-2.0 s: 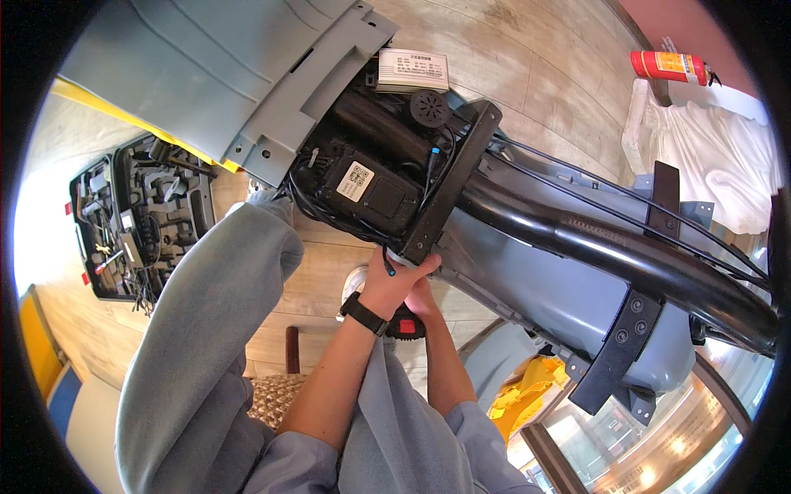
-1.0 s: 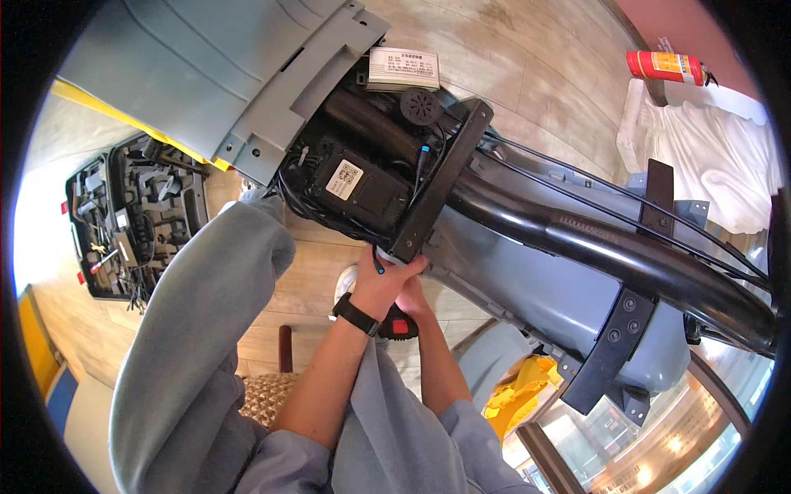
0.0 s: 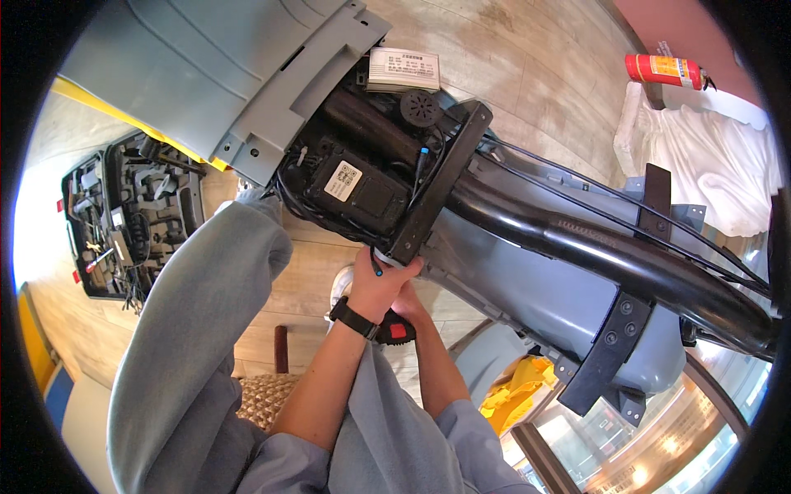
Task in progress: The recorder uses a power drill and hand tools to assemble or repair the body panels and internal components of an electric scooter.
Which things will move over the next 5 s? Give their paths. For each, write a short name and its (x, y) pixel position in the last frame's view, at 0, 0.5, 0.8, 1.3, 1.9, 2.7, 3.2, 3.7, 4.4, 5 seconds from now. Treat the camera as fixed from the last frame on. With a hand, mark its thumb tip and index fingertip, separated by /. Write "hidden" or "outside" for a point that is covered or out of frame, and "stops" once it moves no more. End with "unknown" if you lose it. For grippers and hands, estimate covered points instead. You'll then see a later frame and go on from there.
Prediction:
right hand: (374, 287)/(376, 294) (379, 277)/(373, 274) (379, 278)/(378, 290) (381, 278)/(378, 285) (391, 269)/(376, 281) (393, 267)/(378, 284) (389, 271)/(377, 287) (389, 272)/(378, 286) (379, 275)/(379, 286) (383, 280)/(383, 277)

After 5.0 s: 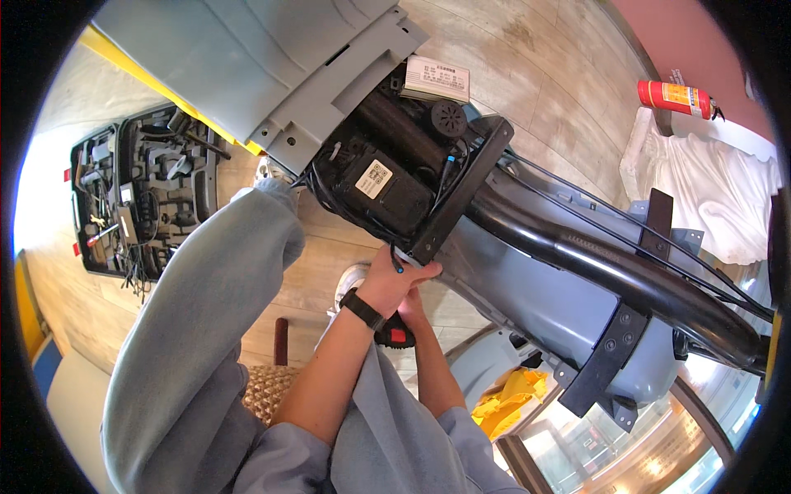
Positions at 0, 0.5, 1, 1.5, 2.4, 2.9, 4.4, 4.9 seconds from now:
black cordless drill: (394, 329) (395, 328) (396, 326) (424, 304) outside outside outside (579, 473)
left hand: (435, 268)/(422, 246) (433, 267)/(423, 247) (434, 266)/(415, 250) (446, 261)/(442, 244) (525, 394)/(483, 383) (405, 260)/(388, 260) (292, 133)/(293, 140) (319, 195)/(321, 183)
right hand: (390, 281)/(390, 278) (388, 279)/(388, 284) (388, 276)/(385, 277) (399, 335)/(399, 335) outside outside outside (517, 485)/(565, 458)

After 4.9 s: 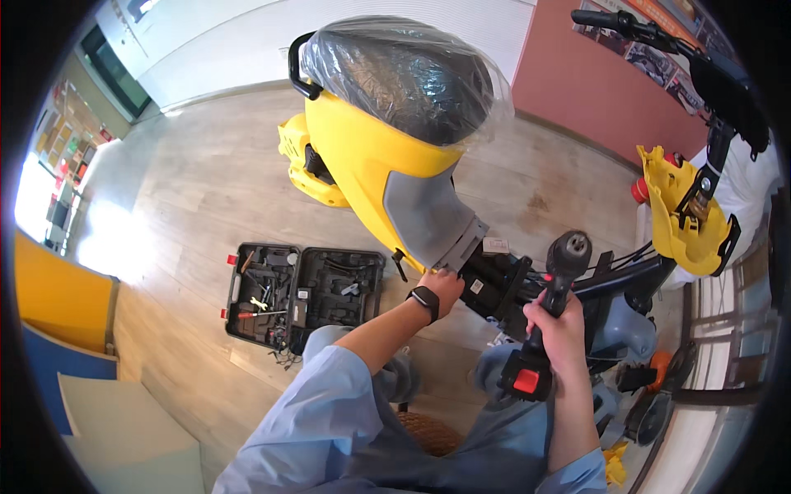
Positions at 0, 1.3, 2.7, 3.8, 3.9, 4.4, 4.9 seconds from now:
black cordless drill: (550, 309) (556, 266) (571, 262) (561, 242) (561, 248) (584, 263) (574, 264)
left hand: (451, 293)/(451, 289) (441, 276)/(455, 263) (485, 348)/(480, 352) (468, 273)/(469, 272) (462, 267)/(464, 263) (463, 268)/(472, 260) (464, 269)/(470, 262)
right hand: (525, 307)/(537, 300) (540, 280)/(548, 269) (553, 272)/(577, 257) (538, 259)/(554, 250) (538, 263)/(555, 255) (562, 280)/(577, 274) (553, 281)/(568, 271)

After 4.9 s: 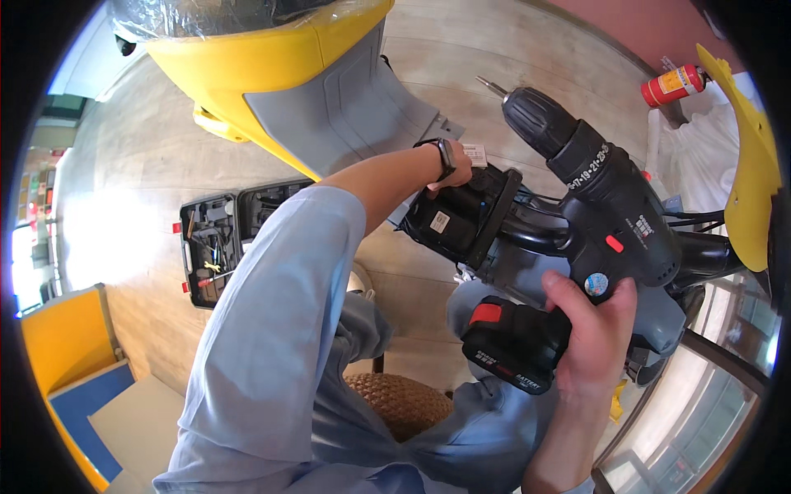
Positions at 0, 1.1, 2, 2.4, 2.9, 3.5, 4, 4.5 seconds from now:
black cordless drill: (599, 241) (555, 239) (542, 241) (533, 298) (561, 426) (514, 351) (496, 339) hidden
left hand: (430, 193)/(438, 182) (439, 189)/(442, 181) (402, 207)/(405, 207) (415, 212)/(412, 198) (383, 208)/(390, 205) (370, 199)/(373, 209) (317, 211)/(323, 223) (325, 208)/(333, 215)
right hand: (558, 271)/(587, 248) (518, 279)/(549, 238) (505, 279)/(532, 256) (502, 351)/(513, 307) (545, 443)/(546, 436) (497, 366)/(501, 365) (481, 352)/(484, 348) (492, 351)/(494, 348)

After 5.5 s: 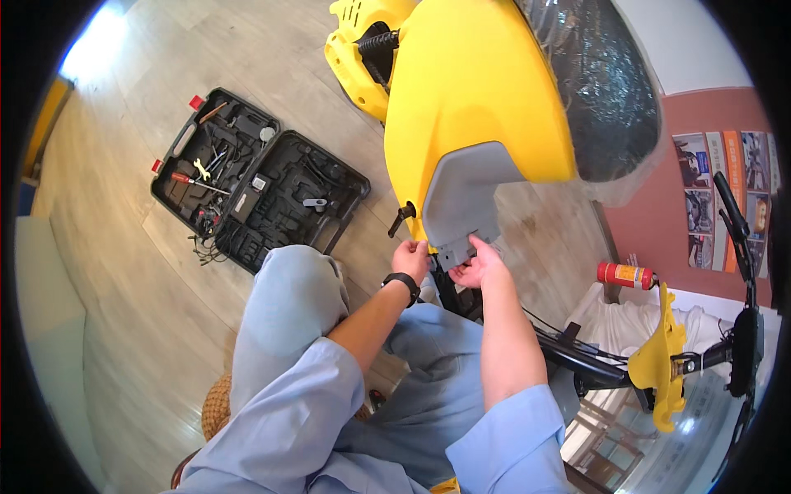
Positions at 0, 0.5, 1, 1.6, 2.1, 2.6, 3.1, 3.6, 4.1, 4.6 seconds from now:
curved gray plastic cover panel: (463, 198) (469, 197) (470, 195) (452, 204) (468, 202) (462, 206) (458, 204) (466, 194) (470, 184) (474, 184)
left hand: (423, 237)/(424, 244) (426, 233)/(427, 244) (446, 188)/(428, 180) (431, 139)/(426, 166) (426, 151)/(432, 162) (427, 156)/(431, 171) (425, 161)/(428, 178) (419, 171)/(431, 185) (441, 169)/(449, 195) (439, 161)/(444, 196)
right hand: (470, 234)/(453, 256) (476, 238)/(464, 248) (472, 244)/(462, 251) (476, 180)/(481, 164) (438, 168)/(440, 161) (441, 157)/(440, 153) (440, 168)/(440, 160) (440, 187)/(437, 172) (454, 201)/(454, 189) (457, 185)/(458, 167)

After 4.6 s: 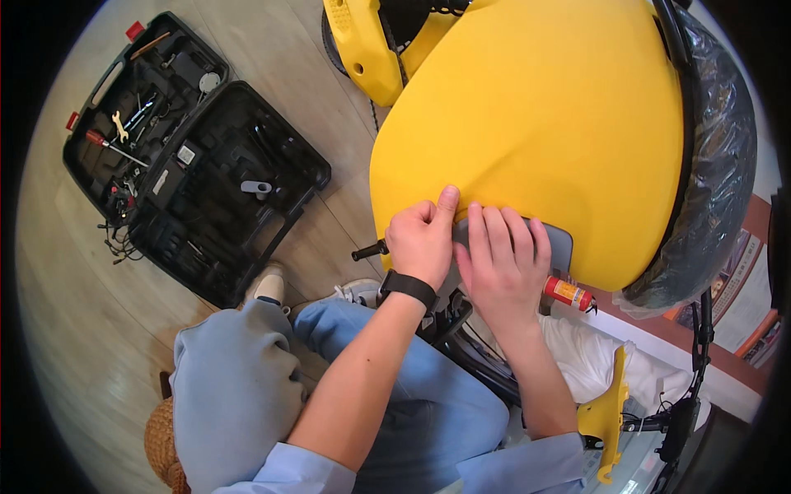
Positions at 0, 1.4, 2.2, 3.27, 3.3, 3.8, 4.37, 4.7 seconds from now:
curved gray plastic cover panel: (501, 253) (482, 257) (445, 243) (434, 214) (435, 215) (446, 217) (437, 228) (433, 231)
left hand: (447, 190)/(438, 233) (445, 194)/(436, 226) (442, 180)/(427, 209) (435, 164)/(412, 206) (435, 164)/(412, 205) (436, 160)/(414, 200) (436, 168)/(418, 215) (432, 167)/(416, 212)
right hand: (471, 238)/(480, 217) (466, 221)/(473, 230) (496, 203)/(480, 193) (465, 201)/(453, 199) (467, 203)/(454, 201) (477, 219)/(462, 221) (475, 211)/(460, 213) (472, 214)/(458, 216)

